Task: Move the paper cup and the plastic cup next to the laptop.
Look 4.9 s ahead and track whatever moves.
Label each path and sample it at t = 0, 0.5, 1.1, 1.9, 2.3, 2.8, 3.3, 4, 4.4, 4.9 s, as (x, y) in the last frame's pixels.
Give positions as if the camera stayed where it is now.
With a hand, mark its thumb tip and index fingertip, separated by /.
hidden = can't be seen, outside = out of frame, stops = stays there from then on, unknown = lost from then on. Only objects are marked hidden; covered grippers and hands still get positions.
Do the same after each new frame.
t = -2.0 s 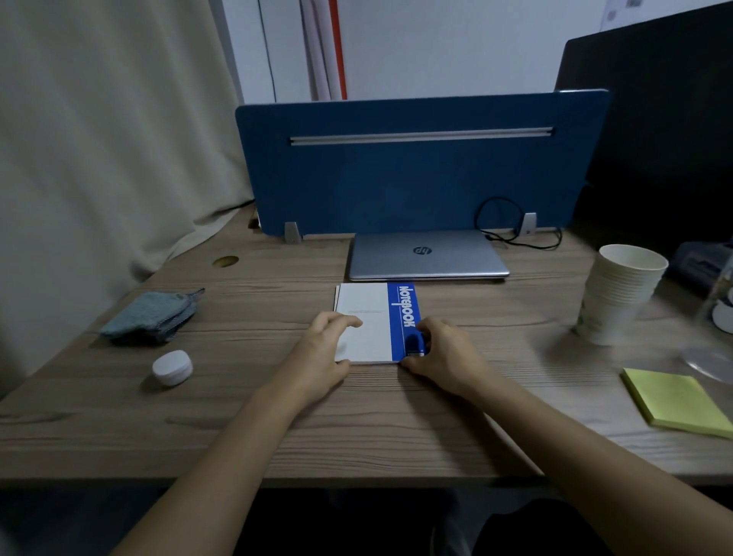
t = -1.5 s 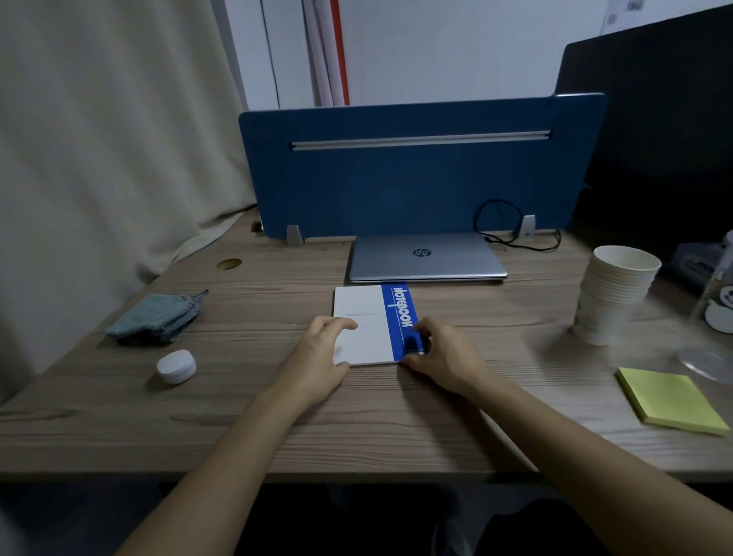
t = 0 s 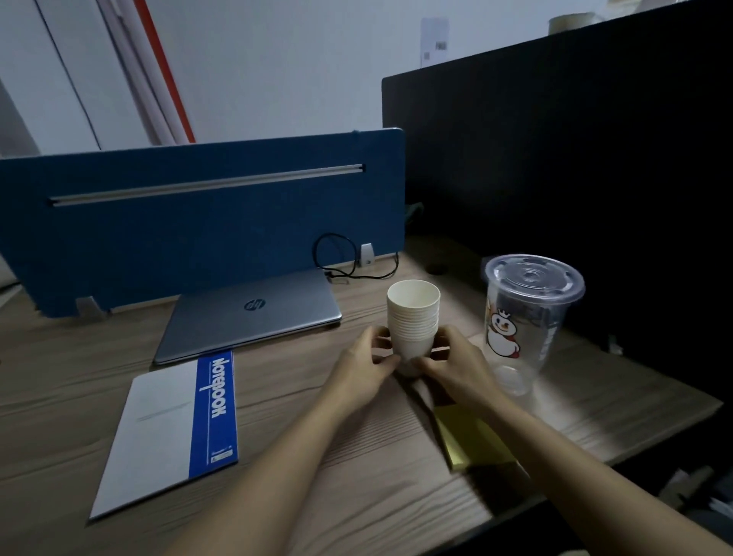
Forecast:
stack of white paper cups: (412, 326) (385, 299) (351, 268) (340, 260) stops
clear lidded plastic cup: (523, 324) (523, 324) (523, 324) (523, 324) (523, 324) (523, 324) (523, 324) (460, 315) (428, 301) (401, 271)
left hand: (399, 356)/(394, 333) (344, 328)/(343, 309) (299, 313)/(299, 297) (295, 314)/(296, 297) (327, 336)/(325, 314) (401, 372)/(394, 346) (494, 373)/(475, 337) (456, 341)/(436, 304) (401, 329)/(386, 304) (341, 327)/(334, 309)
right hand: (409, 363)/(424, 337) (379, 330)/(395, 308) (346, 297)/(363, 282) (348, 290)/(365, 278) (367, 314)/(386, 298) (436, 363)/(451, 345) (540, 371)/(566, 352) (472, 355)/(487, 315) (417, 338)/(448, 294) (392, 305)/(420, 272)

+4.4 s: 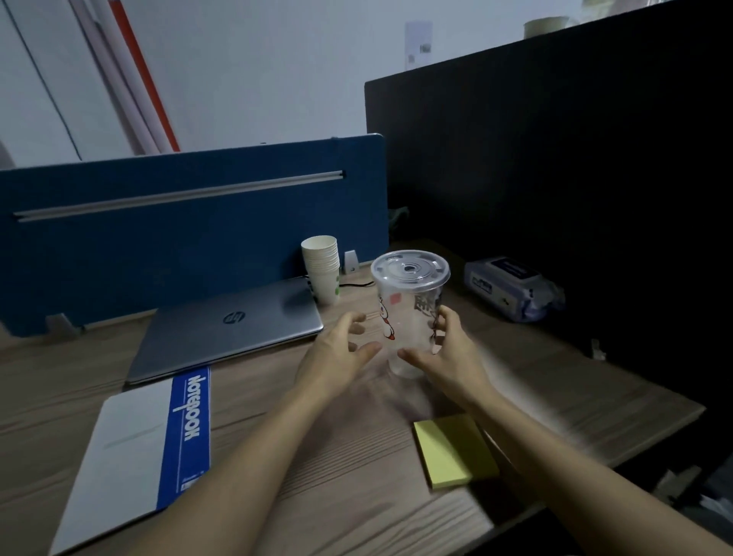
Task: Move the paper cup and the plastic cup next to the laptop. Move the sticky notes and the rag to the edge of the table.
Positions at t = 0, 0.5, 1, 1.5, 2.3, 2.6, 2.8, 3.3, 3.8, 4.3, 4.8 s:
clear lidded plastic cup: (410, 311) (383, 279) (369, 260) (362, 253) (358, 262) stops
yellow sticky note pad: (455, 451) (455, 451) (455, 451) (455, 451) (455, 451) (455, 451) (455, 451) (399, 426) (234, 437) (123, 446) (86, 401)
left hand: (382, 342)/(367, 315) (322, 340)/(315, 320) (303, 334)/(296, 313) (307, 330)/(301, 309) (360, 382)/(354, 348) (432, 458)/(418, 402) (455, 485)/(429, 403) (395, 470)/(375, 386) (211, 480)/(201, 395) (102, 490)/(92, 408) (69, 428)/(65, 368)
right hand: (398, 351)/(429, 304) (375, 316)/(402, 281) (362, 297)/(386, 268) (356, 290)/(379, 262) (395, 336)/(412, 306) (440, 380)/(445, 361) (459, 419)/(456, 394) (420, 449)/(404, 393) (251, 467)/(238, 398) (127, 474)/(128, 412) (89, 417)/(99, 377)

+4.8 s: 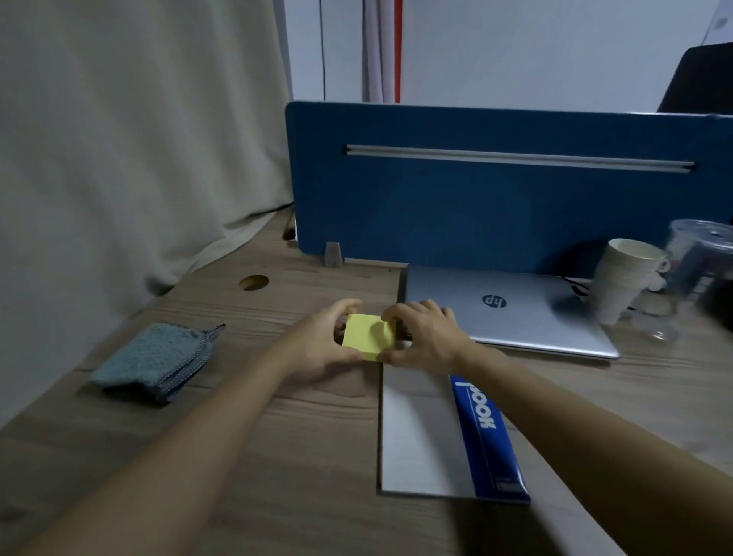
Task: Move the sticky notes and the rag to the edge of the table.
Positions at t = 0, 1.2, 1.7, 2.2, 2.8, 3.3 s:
yellow sticky note pad: (370, 336) (376, 280) stops
folded blue-gray rag: (157, 360) (157, 360) (157, 360) (157, 360) (189, 354) (309, 298)
left hand: (366, 359)/(362, 300) (373, 292)/(370, 264) (340, 317)/(343, 292) (208, 346)/(214, 330) (208, 364)/(207, 339) (328, 301)/(321, 287)
right hand: (382, 355)/(385, 319) (382, 287)/(394, 275) (381, 309)/(387, 297) (331, 350)/(338, 332) (309, 345)/(312, 329) (379, 307)/(383, 294)

